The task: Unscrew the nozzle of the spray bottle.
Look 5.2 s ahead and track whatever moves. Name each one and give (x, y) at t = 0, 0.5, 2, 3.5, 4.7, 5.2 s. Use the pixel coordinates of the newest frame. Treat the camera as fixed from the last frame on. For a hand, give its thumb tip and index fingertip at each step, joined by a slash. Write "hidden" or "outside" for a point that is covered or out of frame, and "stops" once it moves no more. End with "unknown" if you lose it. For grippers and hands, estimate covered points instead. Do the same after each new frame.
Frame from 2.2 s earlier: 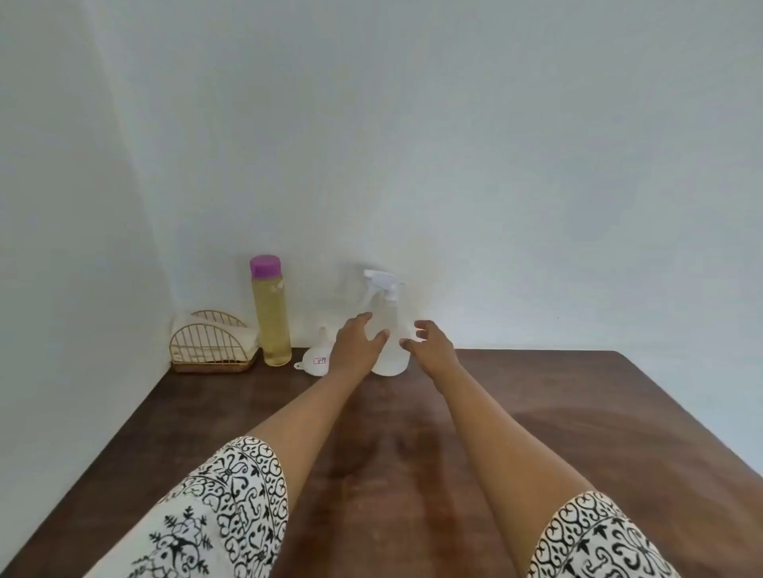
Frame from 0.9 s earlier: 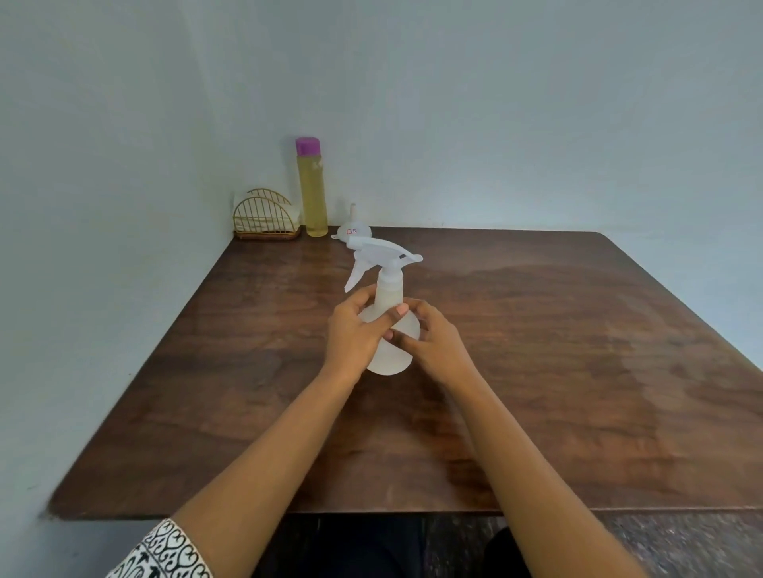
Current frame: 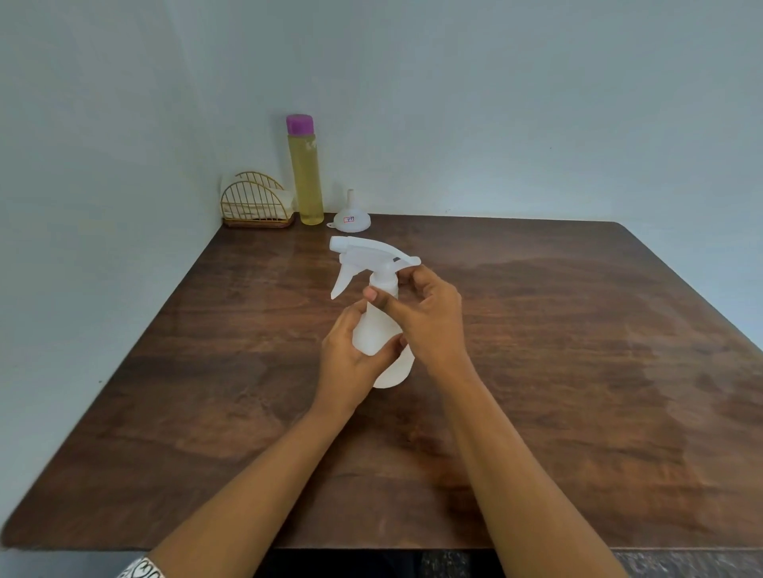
white trigger nozzle with tube: (372, 257) (375, 261) (378, 262) (378, 260) (422, 158) (457, 54)
left hand: (407, 335)/(381, 303) (406, 335)/(386, 294) (409, 340)/(392, 298) (409, 341)/(391, 302) (412, 345)/(389, 303) (420, 332)/(384, 281)
right hand: (364, 291)/(380, 271) (382, 295)/(367, 285) (370, 298)/(390, 272) (377, 289)/(385, 270) (413, 190)/(426, 194) (445, 99)/(463, 111)

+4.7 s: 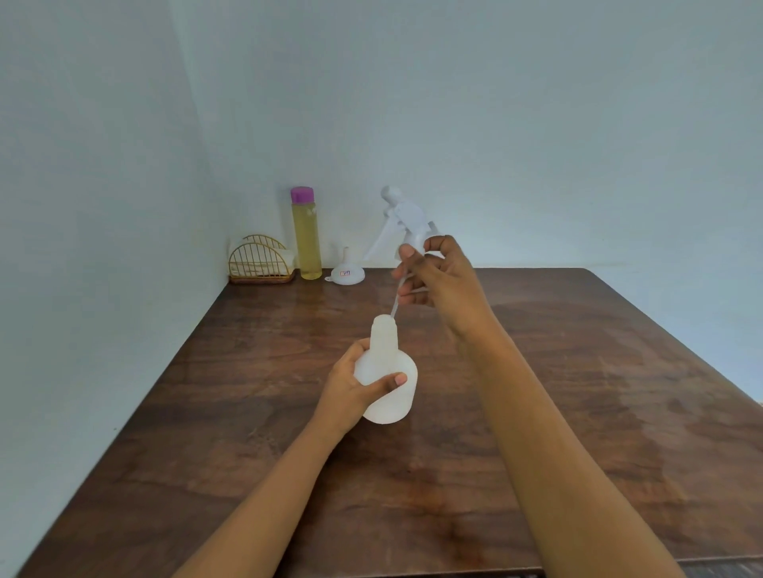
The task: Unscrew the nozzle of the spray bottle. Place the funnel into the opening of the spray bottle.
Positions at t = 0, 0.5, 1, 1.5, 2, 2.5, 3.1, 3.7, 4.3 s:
white trigger nozzle with tube: (408, 219) (429, 147) (473, 129) (573, 73) (557, 266) (522, 347) (509, 353) hidden hidden
left hand: (408, 375)/(385, 342) (414, 366)/(380, 322) (392, 294)/(391, 285) (401, 247)/(399, 238) (526, 411)/(527, 401) (571, 471)/(575, 461) (481, 421)/(482, 401) (327, 330)/(304, 316) (326, 330)/(304, 312)
right hand: (402, 244)/(413, 246) (422, 178)/(437, 185) (459, 166)/(477, 165) (541, 107)/(540, 122) (532, 275)/(526, 289) (504, 354)/(527, 358) (508, 348)/(534, 356) (371, 286)/(377, 270) (353, 253)/(349, 250)

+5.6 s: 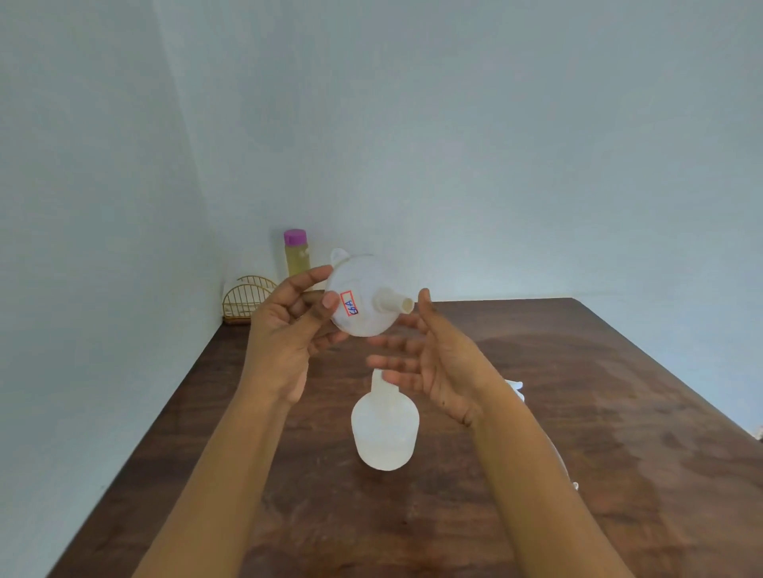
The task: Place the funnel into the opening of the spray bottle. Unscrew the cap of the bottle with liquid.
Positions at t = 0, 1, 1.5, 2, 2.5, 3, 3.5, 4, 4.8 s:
white plastic funnel: (364, 296) (386, 312) (389, 322) (384, 343) stops
tall clear bottle of yellow liquid: (298, 262) (298, 262) (298, 262) (298, 262) (298, 262) (298, 262) (293, 274) (290, 286) (262, 433)
purple screw cap: (294, 237) (294, 237) (294, 237) (294, 237) (294, 237) (294, 237) (292, 237) (288, 245) (257, 366)
left hand: (341, 296)/(336, 272) (370, 323)/(361, 288) (384, 342)/(363, 303) (380, 357)/(359, 316) (350, 333)/(332, 306) (242, 370)/(231, 357) (253, 378)/(239, 359) (251, 379)/(237, 360) (281, 416)/(260, 376)
right hand: (416, 289)/(382, 317) (394, 341)/(406, 289) (393, 354)/(405, 298) (380, 374)/(404, 311) (378, 373)/(414, 302) (242, 353)/(260, 332) (275, 284)/(312, 272) (280, 294)/(303, 283) (248, 450)/(281, 419)

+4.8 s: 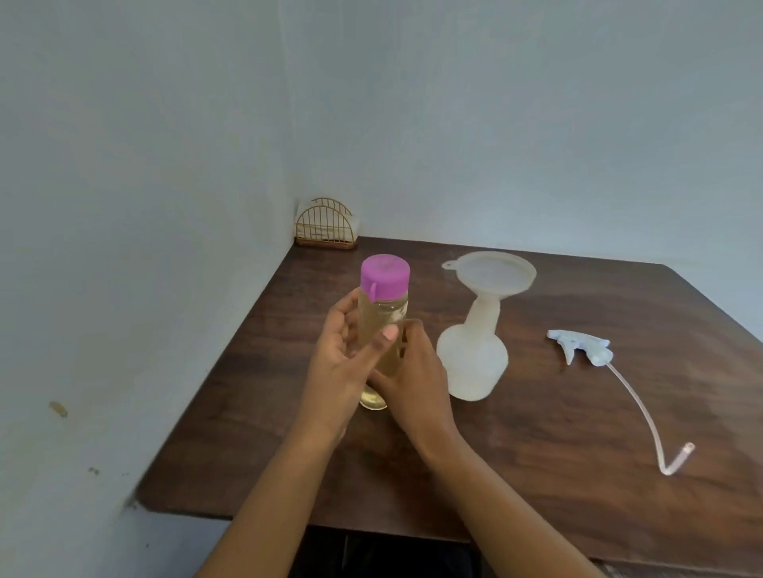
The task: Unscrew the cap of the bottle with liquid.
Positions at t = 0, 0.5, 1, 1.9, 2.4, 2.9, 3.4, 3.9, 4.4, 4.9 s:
tall clear bottle of yellow liquid: (380, 343) (432, 385) (433, 401) (437, 397) (439, 396) (442, 404) (439, 400) (436, 398) (432, 399) (444, 409)
purple screw cap: (385, 275) (447, 316) (464, 321) (473, 339) (477, 332) (470, 333) (493, 335) (495, 339) (472, 337) (471, 335)
left hand: (401, 329)/(373, 290) (471, 376)/(435, 336) (473, 382)/(447, 338) (474, 394)/(451, 356) (475, 394)/(451, 352) (483, 396)/(458, 350) (477, 397)/(450, 354) (471, 395)/(442, 363) (468, 395)/(438, 360) (501, 403)/(458, 362)
right hand: (353, 359)/(384, 336) (475, 325)/(490, 291) (401, 326)/(418, 284) (448, 331)/(431, 296) (429, 327)/(440, 290) (415, 329)/(436, 293) (436, 315)/(453, 287) (485, 340)/(464, 295) (455, 342)/(443, 319) (414, 329)/(430, 300)

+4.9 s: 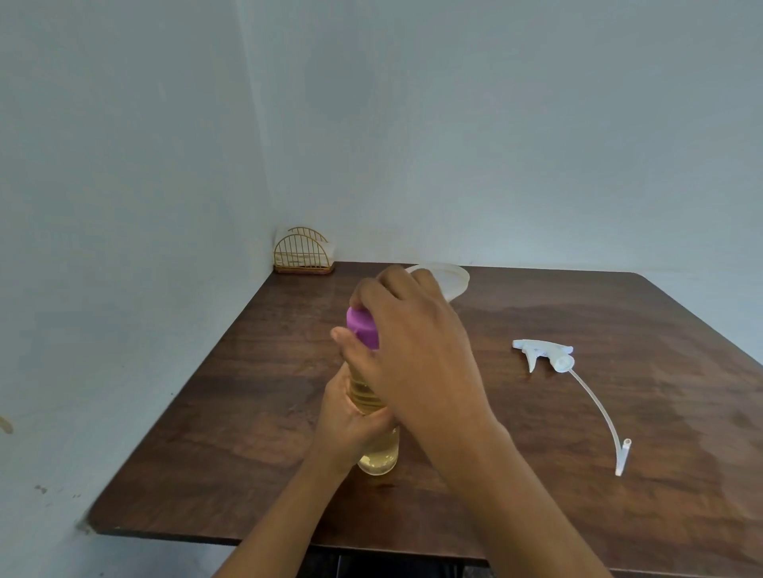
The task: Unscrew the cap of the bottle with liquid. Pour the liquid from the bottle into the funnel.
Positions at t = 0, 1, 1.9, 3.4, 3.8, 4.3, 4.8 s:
white plastic funnel: (447, 280) (447, 280) (447, 280) (432, 283) stops
tall clear bottle of yellow liquid: (374, 409) (375, 398) (426, 393) (446, 392) (529, 289) (524, 282) (510, 283)
purple screw cap: (362, 325) (376, 316) (616, 375) (622, 388) stops
left hand: (423, 398)/(397, 366) (413, 398)/(393, 366) (469, 410)/(436, 368) (395, 262)/(399, 273) (403, 268)/(409, 269) stops
right hand: (330, 328)/(348, 303) (372, 334)/(333, 290) (602, 390)/(619, 346) (406, 398)/(442, 352) (490, 302)/(516, 260) (498, 297)/(512, 257) (497, 309)/(497, 260)

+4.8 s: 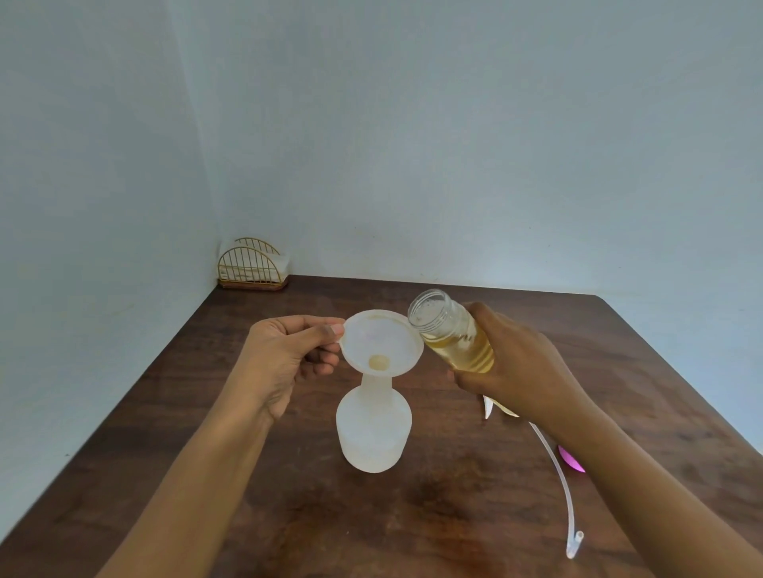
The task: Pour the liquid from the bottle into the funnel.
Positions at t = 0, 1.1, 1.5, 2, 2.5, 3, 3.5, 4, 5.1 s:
tall clear bottle of yellow liquid: (465, 342) (467, 331) (471, 329) (470, 326) (472, 324) (473, 321) (478, 320) (481, 318) (483, 314)
right hand: (450, 371)/(452, 314) (469, 352)/(448, 292) (471, 350)/(449, 294) (473, 344)/(447, 291) (471, 341)/(441, 290) (471, 338)/(438, 286) (473, 335)/(437, 285) (479, 335)/(442, 288) (479, 335)/(444, 287)

